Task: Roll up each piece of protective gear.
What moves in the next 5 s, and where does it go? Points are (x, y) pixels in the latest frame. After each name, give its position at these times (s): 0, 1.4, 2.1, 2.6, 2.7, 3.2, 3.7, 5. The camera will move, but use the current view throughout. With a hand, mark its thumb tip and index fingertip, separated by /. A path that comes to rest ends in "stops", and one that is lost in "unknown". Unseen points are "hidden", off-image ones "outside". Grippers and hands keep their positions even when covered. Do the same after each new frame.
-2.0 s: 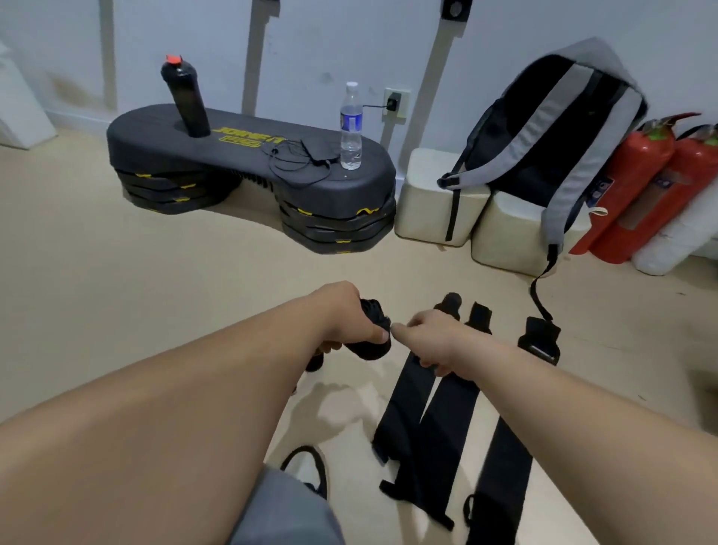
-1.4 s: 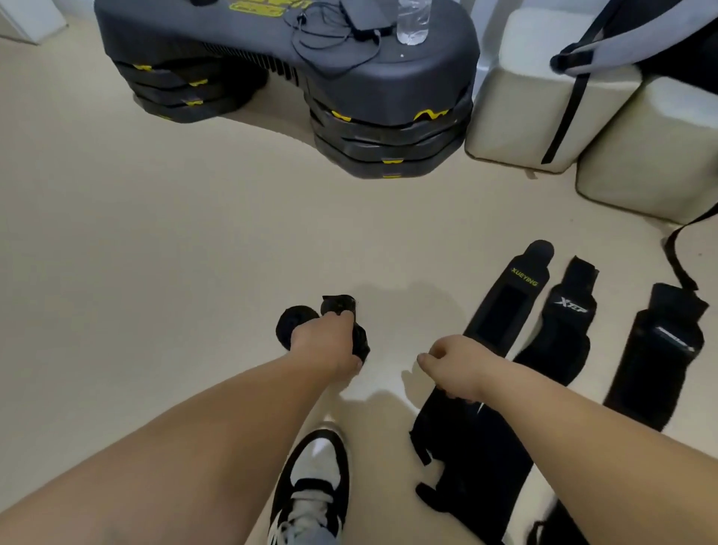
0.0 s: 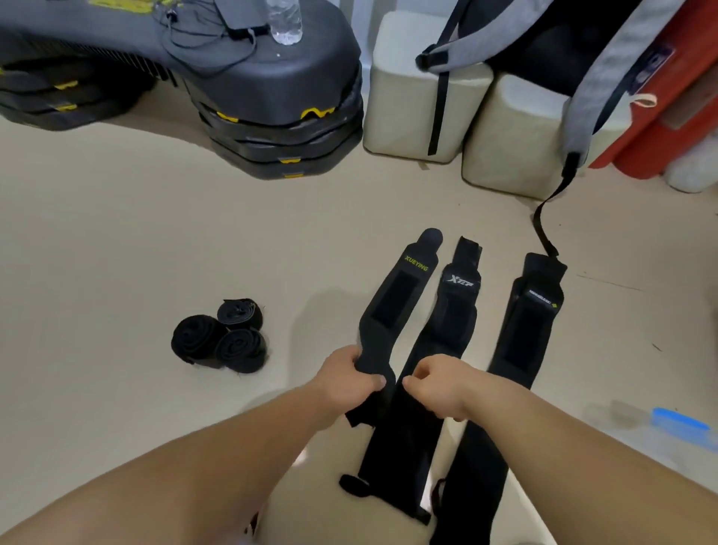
black wrist wrap with yellow lettering: (387, 326) (530, 258) (623, 288) (602, 232) (626, 222) (592, 250) (546, 227) (584, 345)
right hand: (403, 376)/(408, 384) outside/(597, 221) outside/(707, 213) outside/(680, 135) outside/(664, 158) outside/(691, 144) unknown

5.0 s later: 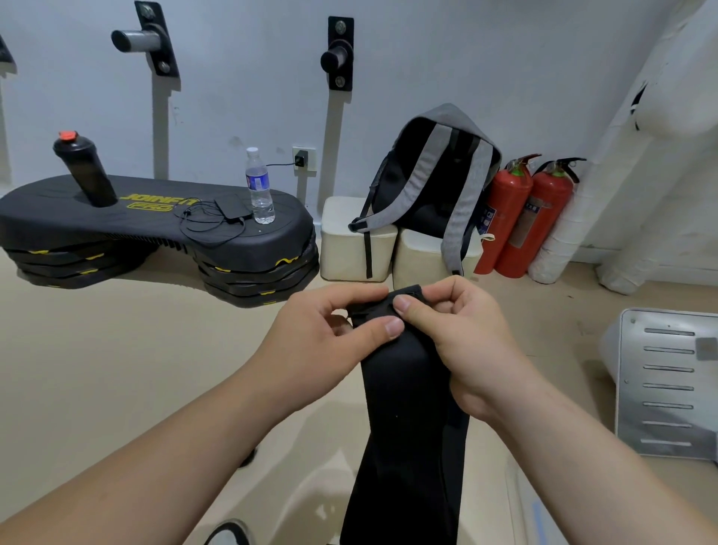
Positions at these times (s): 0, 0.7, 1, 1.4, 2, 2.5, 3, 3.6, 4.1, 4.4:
black wrist wrap with yellow lettering: (402, 365) (384, 373) (387, 380) (386, 368) (360, 379) (387, 366) (370, 366) (370, 361) (382, 368) (371, 349)
left hand: (397, 323)/(389, 291) (366, 302)/(382, 301) (368, 310)/(381, 314) (370, 308)/(389, 319) (365, 307)/(376, 292) (364, 285)/(395, 311) (369, 309)/(378, 295) (369, 287)/(393, 308) (375, 323)/(378, 297) (369, 293)/(390, 313)
right hand: (394, 301)/(412, 299) (385, 304)/(372, 301) (378, 308)/(378, 303) (384, 314)/(389, 323) (387, 314)/(374, 301) (391, 317)/(378, 307) (388, 290)/(368, 297) (388, 318)/(377, 297) (385, 295)/(367, 300) (385, 314)/(383, 297)

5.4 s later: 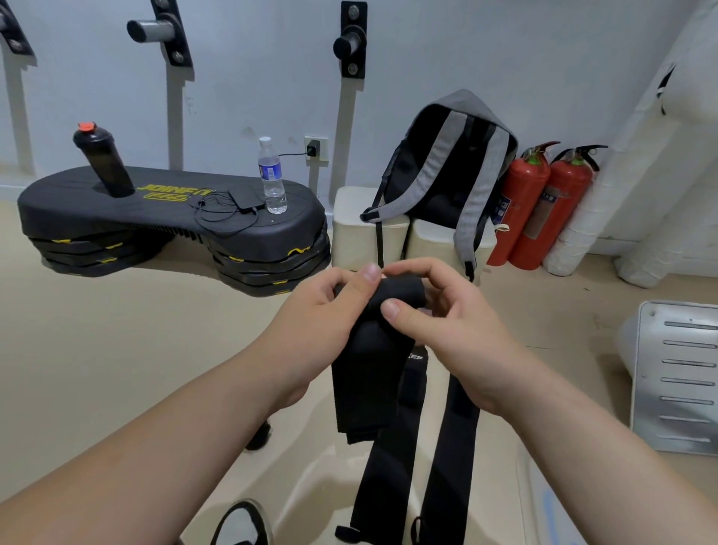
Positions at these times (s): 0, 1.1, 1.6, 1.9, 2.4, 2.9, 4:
black wrist wrap with yellow lettering: (372, 343) (368, 375) (387, 355) (385, 356) (389, 344) (377, 342) (384, 325)
left hand: (372, 266)/(382, 294) (387, 302)/(384, 293) (396, 312)/(391, 288) (374, 266)/(407, 288) (388, 293)/(394, 269) (375, 266)/(391, 285) (381, 327)/(384, 275)
right hand: (386, 308)/(384, 280) (407, 268)/(359, 308) (389, 286)/(385, 289) (390, 310)/(397, 273) (412, 253)/(374, 287) (390, 315)/(384, 267) (384, 273)/(370, 289)

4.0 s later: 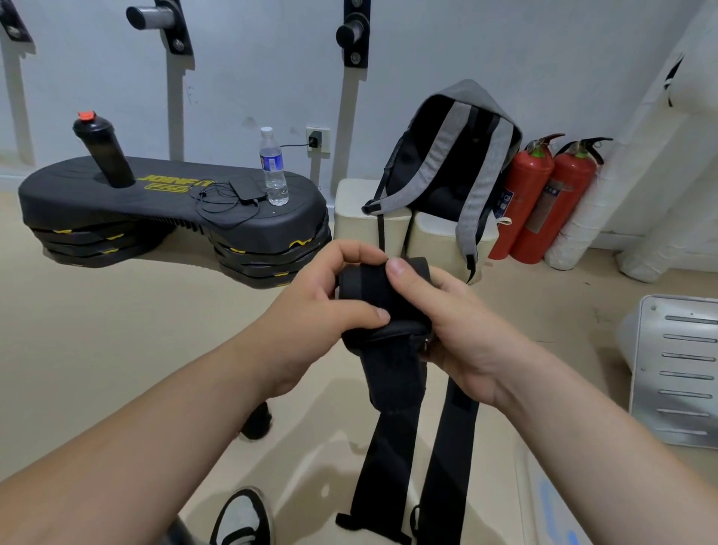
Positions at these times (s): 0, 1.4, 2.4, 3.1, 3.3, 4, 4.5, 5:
black wrist wrap with yellow lettering: (387, 315) (394, 296) (386, 310) (385, 309) (388, 317) (288, 331) (276, 368) (280, 390)
left hand: (384, 316)/(388, 264) (396, 325)/(383, 267) (392, 346)/(389, 293) (412, 346)/(380, 315) (419, 358)/(382, 319) (284, 353)/(275, 323) (273, 378)/(263, 357) (279, 397)/(270, 385)
right hand: (388, 263)/(372, 278) (393, 275)/(386, 275) (380, 331)/(383, 300) (363, 330)/(381, 310) (358, 334)/(378, 315) (319, 306)/(295, 352) (281, 364)/(290, 376) (316, 387)/(314, 398)

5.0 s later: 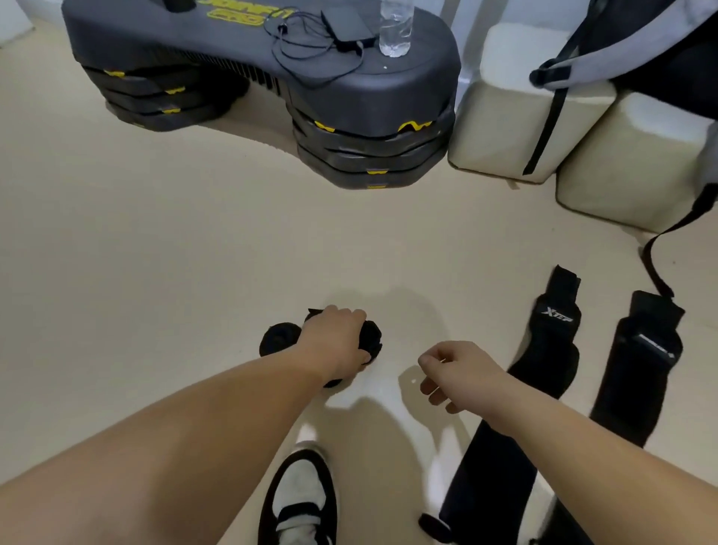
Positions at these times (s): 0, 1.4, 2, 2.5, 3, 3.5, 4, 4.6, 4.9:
black wrist wrap with white XTEP logo: (516, 410) (500, 444) (500, 436) (507, 457) (556, 400) outside outside outside outside
left hand: (365, 351)/(354, 330) (487, 454)/(472, 460) (510, 411)/(486, 370) (509, 493)/(510, 490) (598, 403)/(592, 383) unknown
right hand: (427, 360)/(421, 373) (532, 437)/(529, 448) (525, 420)/(525, 374) (520, 426)/(518, 388) (597, 376)/(570, 387) unknown

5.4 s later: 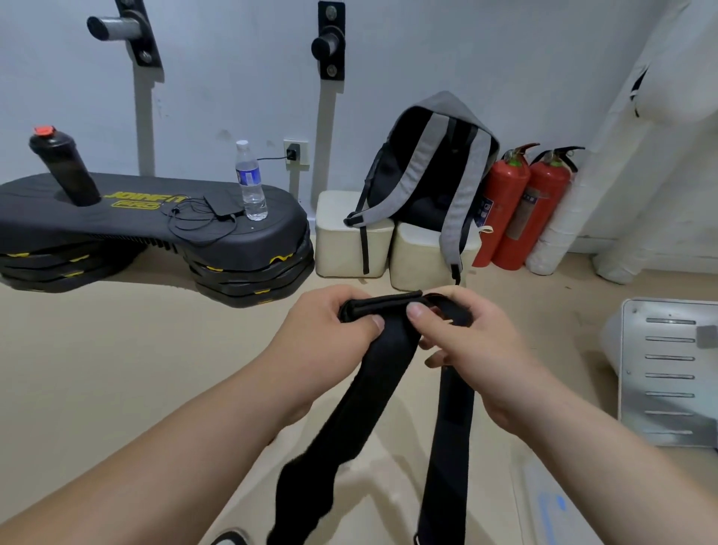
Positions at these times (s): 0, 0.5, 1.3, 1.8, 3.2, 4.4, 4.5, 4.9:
black wrist wrap with white XTEP logo: (379, 360) (389, 349) (378, 366) (389, 379) (383, 389) (383, 391) (390, 384) (389, 376)
left hand: (372, 317)/(382, 319) (364, 297)/(372, 293) (374, 306)/(384, 306) (371, 302)/(366, 294) (382, 313)/(379, 308) (386, 327)/(390, 309) (387, 320)/(388, 304) (390, 300)/(397, 312)
right hand: (407, 308)/(408, 309) (420, 294)/(426, 296) (411, 305)/(419, 303) (413, 307)/(402, 312) (398, 321)/(393, 305) (400, 308)/(375, 322) (401, 307)/(385, 311) (404, 322)/(387, 302)

